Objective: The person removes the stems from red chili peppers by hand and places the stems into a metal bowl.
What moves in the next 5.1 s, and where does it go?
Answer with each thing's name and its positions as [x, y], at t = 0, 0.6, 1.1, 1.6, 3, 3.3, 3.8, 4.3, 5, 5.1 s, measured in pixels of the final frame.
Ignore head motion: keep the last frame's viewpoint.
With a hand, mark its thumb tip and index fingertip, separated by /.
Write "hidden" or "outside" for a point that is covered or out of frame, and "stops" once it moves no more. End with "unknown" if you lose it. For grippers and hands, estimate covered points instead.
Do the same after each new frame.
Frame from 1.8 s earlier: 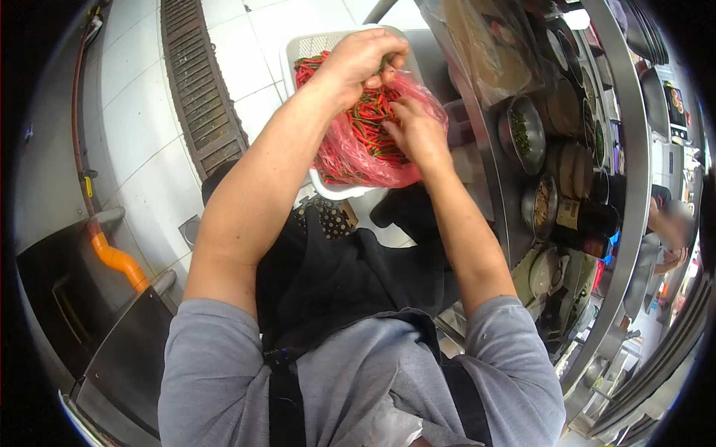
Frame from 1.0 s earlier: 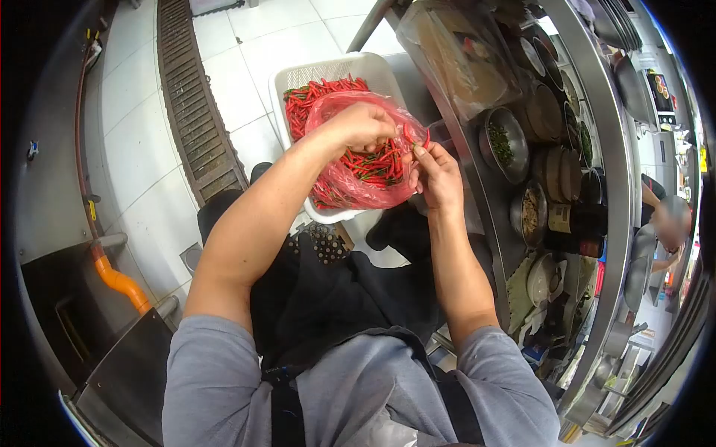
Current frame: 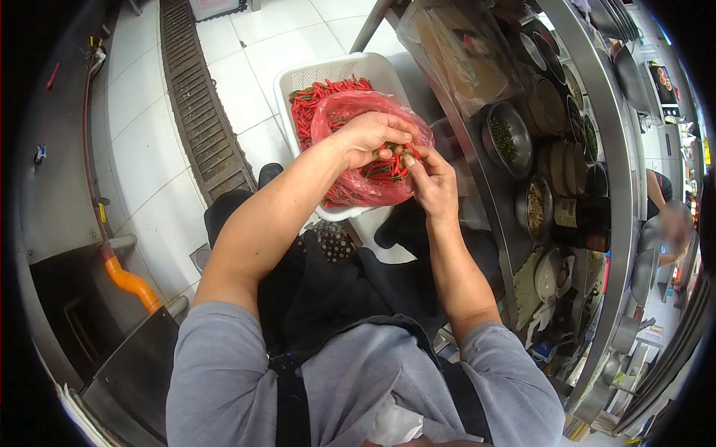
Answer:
bunch of red chili peppers: [394, 148] [401, 146] [393, 142] [339, 87] [399, 135] [402, 141] [387, 146] [398, 138] [390, 135] [389, 140]
left hand: [409, 133]/[416, 132] [414, 134]/[412, 135] [410, 125]/[405, 129] [349, 61]/[354, 65] [402, 132]/[398, 134] [408, 139]/[401, 145] [393, 128]/[391, 133] [401, 125]/[399, 128] [409, 117]/[416, 121] [410, 120]/[412, 123]
right hand: [406, 155]/[403, 152] [413, 155]/[408, 157] [406, 170]/[405, 163] [514, 123]/[519, 115] [412, 140]/[405, 146] [410, 147]/[401, 157] [400, 144]/[392, 154] [402, 146]/[397, 154] [421, 145]/[412, 157] [415, 152]/[406, 157]

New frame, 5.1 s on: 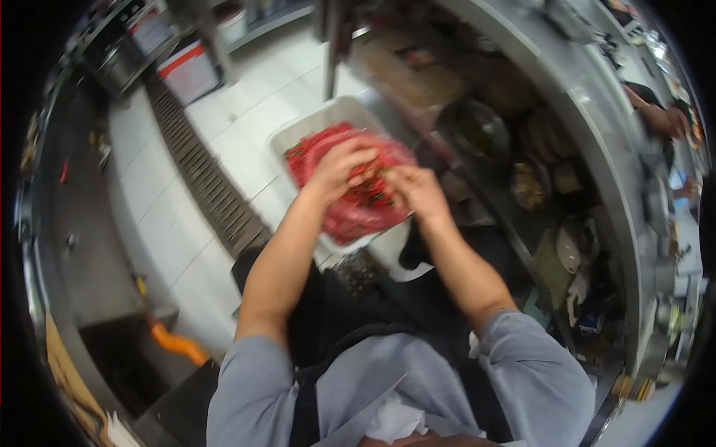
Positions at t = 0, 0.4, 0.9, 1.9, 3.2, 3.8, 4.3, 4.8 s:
bunch of red chili peppers: [361, 170] [370, 161] [369, 162] [381, 175] [297, 133] [299, 128] [298, 120] [316, 125]
left hand: [372, 147]/[376, 149] [379, 152]/[379, 153] [375, 152]/[375, 156] [392, 166]/[387, 167] [297, 109]/[301, 117] [299, 105]/[302, 113] [300, 105]/[301, 112] [320, 114]/[319, 120]
right hand: [387, 173]/[382, 179] [393, 170]/[390, 178] [388, 168]/[382, 171] [390, 185]/[393, 192] [477, 116]/[484, 111] [347, 162]/[349, 155] [352, 157]/[355, 153] [370, 144]/[369, 144]

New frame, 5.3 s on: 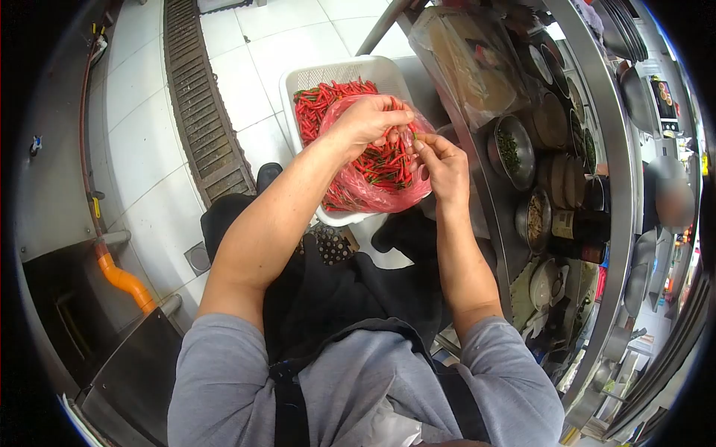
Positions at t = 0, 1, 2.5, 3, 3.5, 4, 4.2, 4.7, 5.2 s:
bunch of red chili peppers: [395, 123] [364, 104] [400, 139] [396, 144] [376, 118] [379, 115] [378, 112] [394, 136] [396, 132]
left hand: [412, 112]/[408, 115] [381, 78]/[383, 88] [419, 126]/[410, 130] [415, 137]/[404, 143] [396, 97]/[394, 107] [398, 99]/[393, 104] [396, 98]/[392, 102] [406, 130]/[402, 132] [413, 113]/[410, 121]
right hand: [416, 140]/[413, 134] [524, 149]/[525, 141] [413, 149]/[409, 144] [417, 172]/[410, 157] [534, 151]/[541, 147] [376, 165]/[375, 159] [382, 162]/[385, 160] [417, 148]/[415, 152] [452, 155]/[454, 148]

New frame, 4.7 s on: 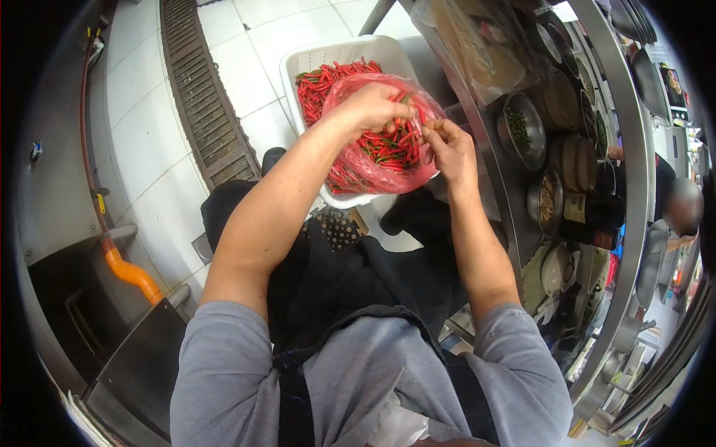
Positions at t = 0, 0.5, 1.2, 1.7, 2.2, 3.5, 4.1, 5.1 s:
bunch of red chili peppers: [398, 114] [401, 109] [370, 77] [367, 77] [411, 116] hidden hidden hidden
left hand: [411, 107]/[407, 109] [418, 89]/[415, 97] [384, 58]/[384, 63] [385, 66]/[382, 71] [432, 112]/[427, 113] [335, 59]/[330, 50] [352, 75]/[357, 68] [416, 137]/[412, 132]
right hand: [423, 126]/[421, 130] [460, 132]/[462, 125] [378, 115]/[376, 103] [396, 106]/[400, 108] [418, 133]/[417, 139] [539, 139]/[541, 129] [541, 150]/[550, 137] [435, 159]/[434, 150]

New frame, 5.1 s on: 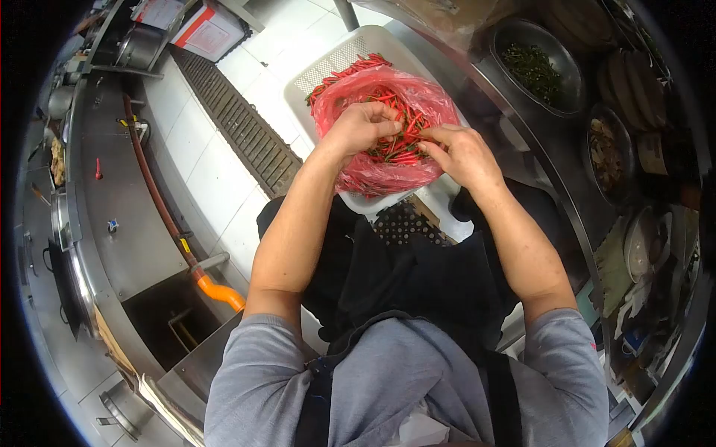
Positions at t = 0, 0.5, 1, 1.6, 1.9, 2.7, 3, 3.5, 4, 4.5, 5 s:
left hand: [400, 125]/[398, 120] [415, 117]/[419, 111] [408, 107]/[409, 105] [408, 104]/[410, 103] [415, 105]/[412, 110] [409, 109]/[404, 114] [407, 104]/[402, 106] [411, 112]/[404, 119] [330, 61]/[328, 51] [399, 124]/[404, 118] [400, 133]/[400, 127]
right hand: [425, 142]/[425, 132] [421, 113]/[417, 117] [421, 124]/[415, 124] [426, 125]/[420, 128] [427, 125]/[423, 127] [420, 136]/[417, 128] [420, 128]/[418, 123] [418, 140]/[414, 132] [580, 67]/[585, 62] [451, 136]/[449, 125] [402, 134]/[407, 141]

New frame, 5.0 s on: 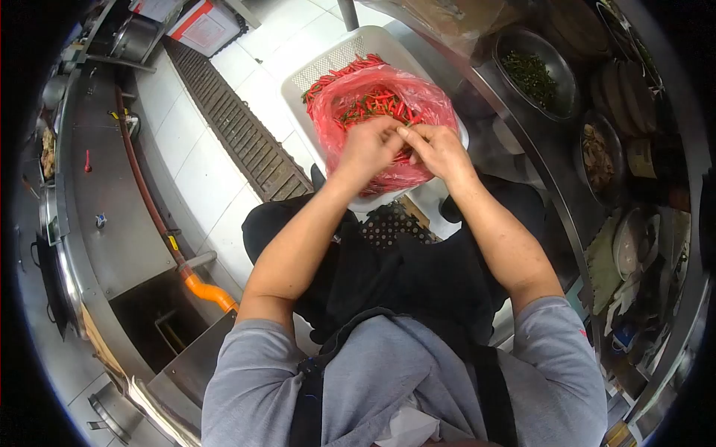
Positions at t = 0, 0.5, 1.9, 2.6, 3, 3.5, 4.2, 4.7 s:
bunch of red chili peppers: hidden [405, 121] hidden [397, 122] [387, 140] [383, 129] [377, 116] [391, 123]
left hand: [401, 131]/[401, 126] [410, 117]/[411, 114] [382, 122]/[377, 117] [403, 99]/[395, 110] [400, 116]/[392, 125] [359, 127]/[358, 120] [382, 121]/[376, 123] [396, 104]/[395, 111]
right hand: [404, 132]/[407, 140] [409, 137]/[408, 145] [427, 133]/[428, 124] [407, 137]/[405, 129] [396, 167]/[382, 161] [386, 132]/[388, 126] [396, 127]/[398, 128] [405, 128]/[403, 127]

